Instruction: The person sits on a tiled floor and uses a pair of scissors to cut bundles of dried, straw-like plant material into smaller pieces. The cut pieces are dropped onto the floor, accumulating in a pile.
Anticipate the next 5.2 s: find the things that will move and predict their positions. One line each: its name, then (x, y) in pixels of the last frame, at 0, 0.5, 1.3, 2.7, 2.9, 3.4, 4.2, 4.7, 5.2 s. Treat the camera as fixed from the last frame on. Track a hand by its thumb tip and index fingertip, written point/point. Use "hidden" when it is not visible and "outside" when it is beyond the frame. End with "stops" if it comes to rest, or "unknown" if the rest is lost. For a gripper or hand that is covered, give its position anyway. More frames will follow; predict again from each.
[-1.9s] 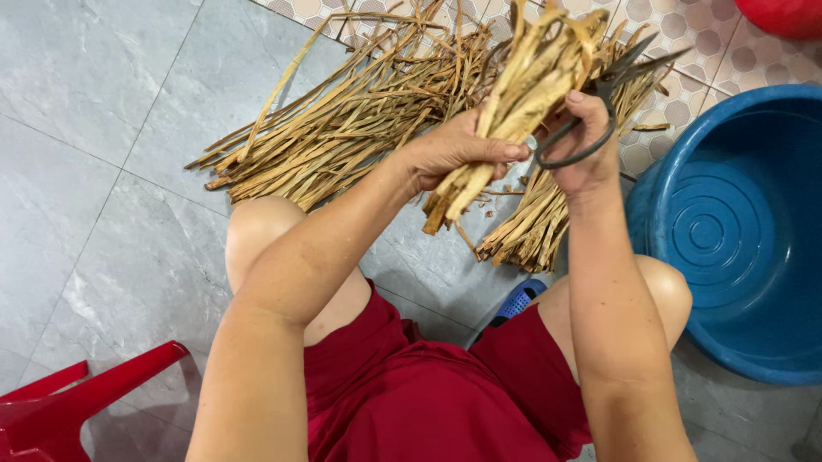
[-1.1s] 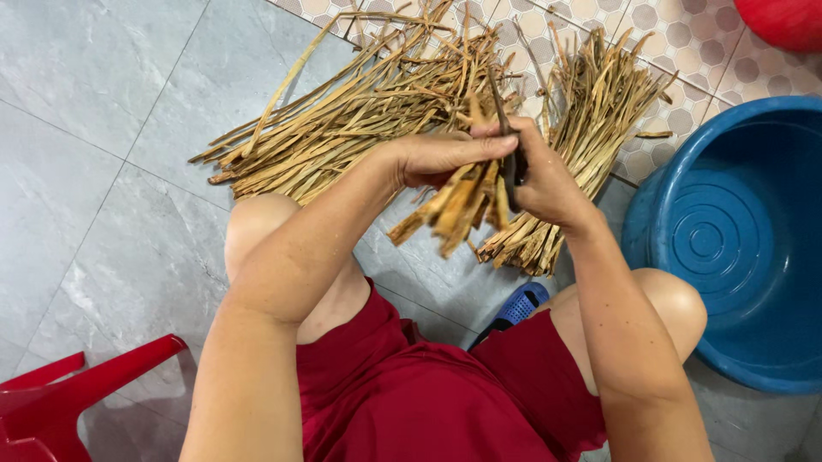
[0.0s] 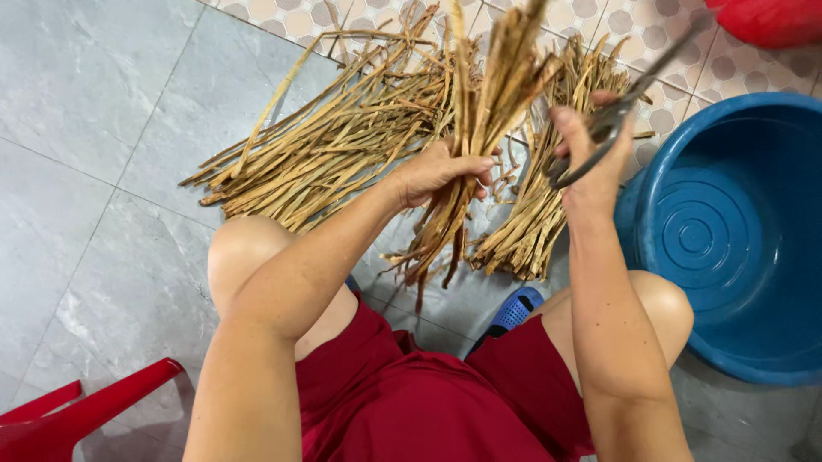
large metal scissors: (622, 108) (598, 101) (679, 99) (693, 114) (631, 108) (629, 103) (589, 119) (616, 108) (670, 108)
bundle of dried straw stalks: (473, 144) (481, 153) (479, 157) (472, 152) (472, 153) (476, 158) (479, 159) stops
left hand: (489, 162)/(495, 157) (496, 175)/(494, 167) (482, 178)/(482, 175) (481, 165)/(484, 166) (474, 156)/(481, 172) (478, 160)/(485, 175) (479, 157)/(488, 171) (481, 160)/(490, 174) (484, 172)/(488, 184)
right hand: (559, 115)/(591, 97) (527, 127)/(577, 102) (608, 97)/(654, 81) (615, 110)/(650, 103) (576, 120)/(605, 106) (565, 115)/(605, 95) (544, 130)/(574, 115) (557, 120)/(588, 102) (622, 102)/(664, 93)

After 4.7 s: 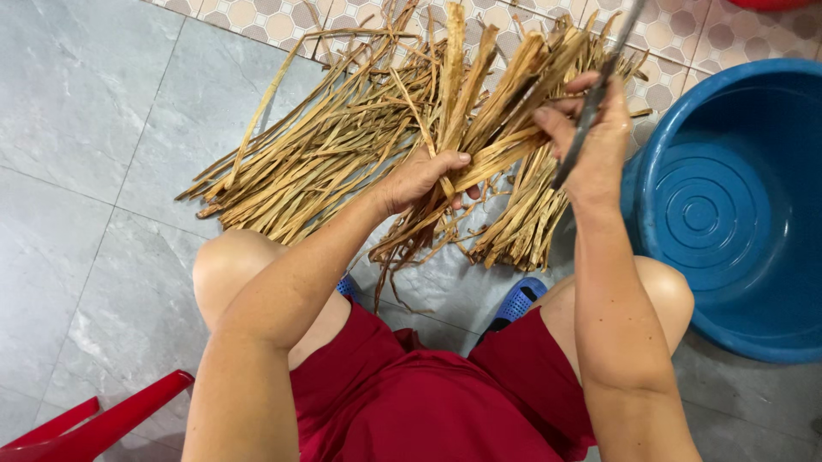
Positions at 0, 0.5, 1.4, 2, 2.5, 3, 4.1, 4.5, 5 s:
large metal scissors: (598, 90) (656, 84) (652, 83) (628, 95) (540, 128) (579, 109) (545, 119) (562, 103) (588, 99)
bundle of dried straw stalks: (462, 154) (470, 155) (451, 146) (415, 123) (424, 120) (418, 122) (408, 122) (462, 150) (471, 155)
left hand: (466, 155)/(478, 168) (470, 166)/(477, 178) (464, 156)/(470, 161) (438, 129)/(435, 115) (441, 138)/(440, 118) (436, 137)/(437, 126) (431, 134)/(430, 121) (472, 182)/(473, 164) (477, 167)/(484, 165)
right hand: (538, 107)/(569, 86) (605, 83)/(648, 70) (573, 90)/(625, 75) (581, 101)/(603, 73) (511, 143)/(523, 130) (536, 123)/(551, 110) (513, 136)/(521, 135) (522, 130)/(527, 105) (526, 122)/(566, 79)

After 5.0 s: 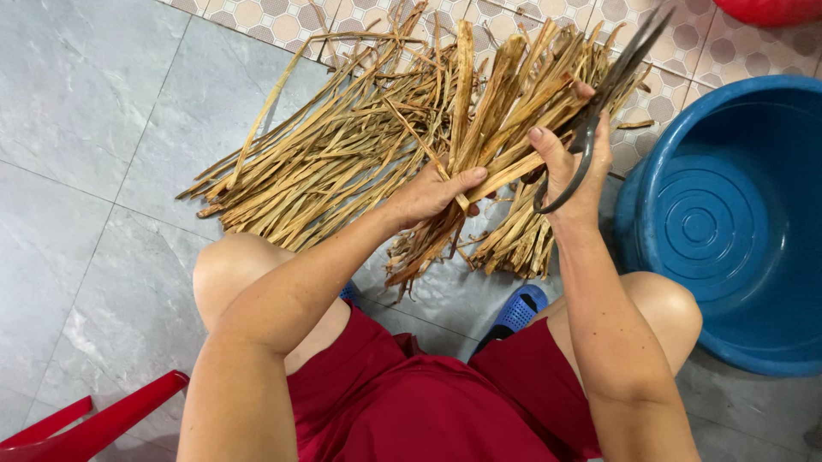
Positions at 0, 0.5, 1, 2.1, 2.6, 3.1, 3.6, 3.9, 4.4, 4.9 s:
large metal scissors: (596, 108) (612, 100) (600, 146) (544, 117) (533, 108) (519, 110) (631, 88) (510, 155) (543, 121) (478, 165)
bundle of dried straw stalks: (478, 160) (486, 162) (476, 181) (473, 173) (481, 187) (484, 184) (441, 118) (454, 140) (523, 208) (468, 175)
left hand: (483, 172)/(489, 171) (490, 207)/(485, 186) (466, 219)/(465, 181) (480, 212)/(478, 181) (502, 224)/(488, 148) (499, 220)/(489, 156) (481, 97)/(471, 106) (504, 152)/(501, 117) (506, 220)/(558, 218) (451, 106)/(491, 124)
right hand: (534, 129)/(575, 88) (547, 128)/(583, 80) (580, 175)/(589, 119) (521, 146)/(518, 123) (489, 160)/(498, 124) (472, 171)/(497, 107) (574, 110)/(595, 76) (522, 129)/(492, 141) (523, 152)/(517, 145) (458, 189)/(480, 147)

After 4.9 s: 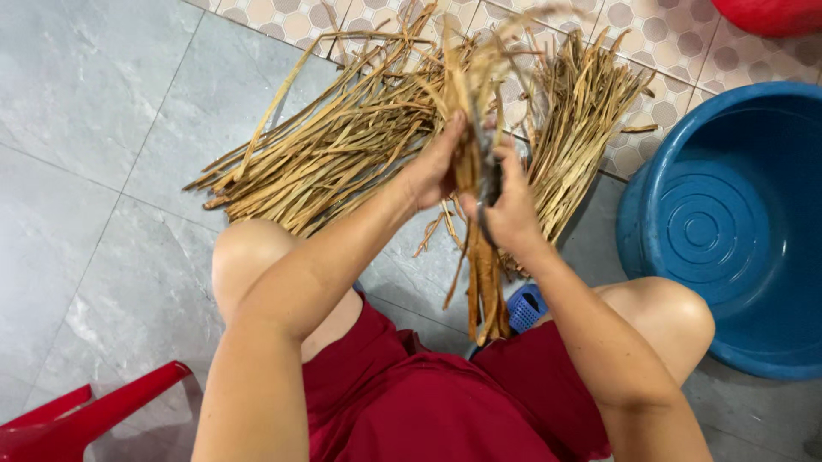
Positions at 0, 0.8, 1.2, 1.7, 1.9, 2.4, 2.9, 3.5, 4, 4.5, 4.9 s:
large metal scissors: (485, 169) (445, 210) (486, 210) (509, 180) (512, 176) (508, 177) (549, 153) (561, 154) (561, 157) (564, 156) (549, 160)
bundle of dried straw stalks: (475, 180) (439, 138) (415, 88) (442, 123) (444, 122) (431, 112) (445, 119) (449, 123) (437, 120) (432, 119) (441, 140)
left hand: (461, 111)/(499, 130) (457, 93)/(470, 66) (435, 80)/(445, 73) (465, 121)/(469, 118) (465, 120)/(472, 120) (452, 117)/(454, 95) (455, 150)/(465, 133) (452, 148)/(453, 153) (442, 145)/(439, 150) (430, 150)/(426, 150) (432, 173)/(432, 168)
right hand: (465, 193)/(488, 152) (431, 231)/(451, 194) (463, 227)/(475, 178) (484, 206)/(508, 159) (485, 202)/(508, 158) (483, 202)/(505, 161) (526, 179)/(537, 145) (534, 181)/(546, 142) (530, 182)/(545, 147) (542, 188)/(547, 151) (533, 196)/(537, 156)

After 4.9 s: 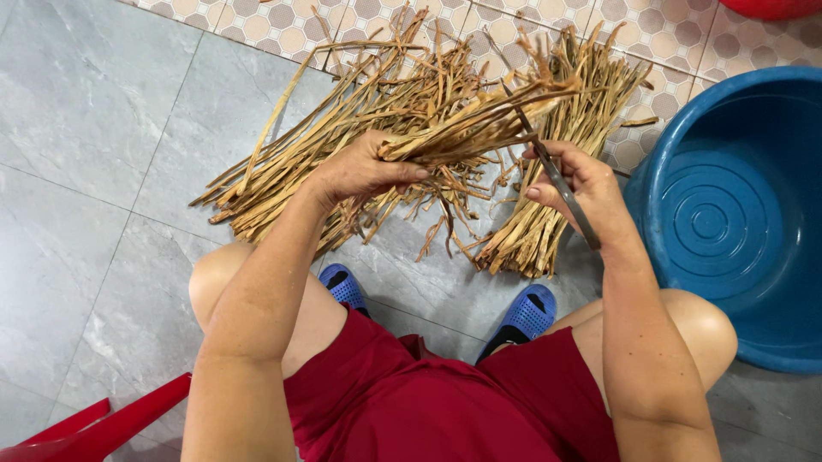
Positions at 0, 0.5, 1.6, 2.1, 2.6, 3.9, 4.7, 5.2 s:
large metal scissors: (543, 157) (578, 140) (498, 175) (529, 168) (539, 159) (538, 172) (557, 152) (556, 159)
bundle of dried straw stalks: (432, 141) (423, 129) (439, 141) (430, 137) (430, 150) (418, 139) (408, 146) (357, 115)
left hand: (424, 175)/(425, 169) (419, 145)/(410, 166) (447, 162)/(436, 170) (438, 153)/(433, 166) (443, 168)/(443, 163) (409, 172)/(416, 161) (406, 172)/(408, 169) (358, 130)/(359, 124)
right hand: (528, 193)/(531, 153) (545, 170)/(557, 140) (488, 196)/(479, 186) (508, 184)/(511, 162) (516, 174)/(521, 161) (526, 194)/(517, 169) (536, 168)/(536, 157) (546, 172)/(537, 159)

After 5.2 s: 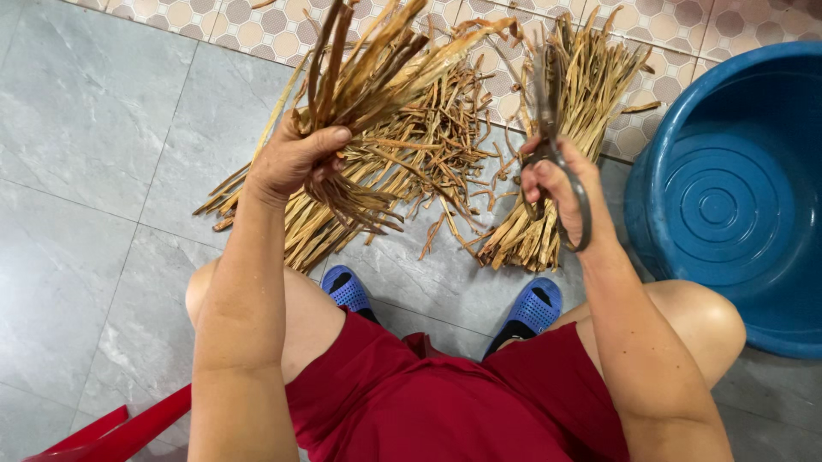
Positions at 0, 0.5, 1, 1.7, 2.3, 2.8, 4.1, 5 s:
large metal scissors: (548, 148) (535, 149) (541, 142) (528, 144) (515, 145) (463, 179) (469, 185) (516, 136)
bundle of dried straw stalks: (344, 118) (356, 126) (364, 135) (364, 133) (352, 124) (385, 138) (307, 118) (316, 119)
left hand: (346, 134)/(347, 127) (352, 147)/(354, 136) (359, 159)/(361, 145) (363, 151)/(367, 140) (353, 131)/(359, 124) (381, 146)/(389, 144) (305, 71)/(332, 69) (323, 96)/(346, 91)
right hand: (538, 162)/(530, 149) (526, 163)/(515, 153) (531, 158)/(522, 152) (540, 155)/(503, 150) (516, 158)/(493, 163) (469, 161)/(443, 169) (461, 196)/(454, 188) (496, 141)/(499, 133)

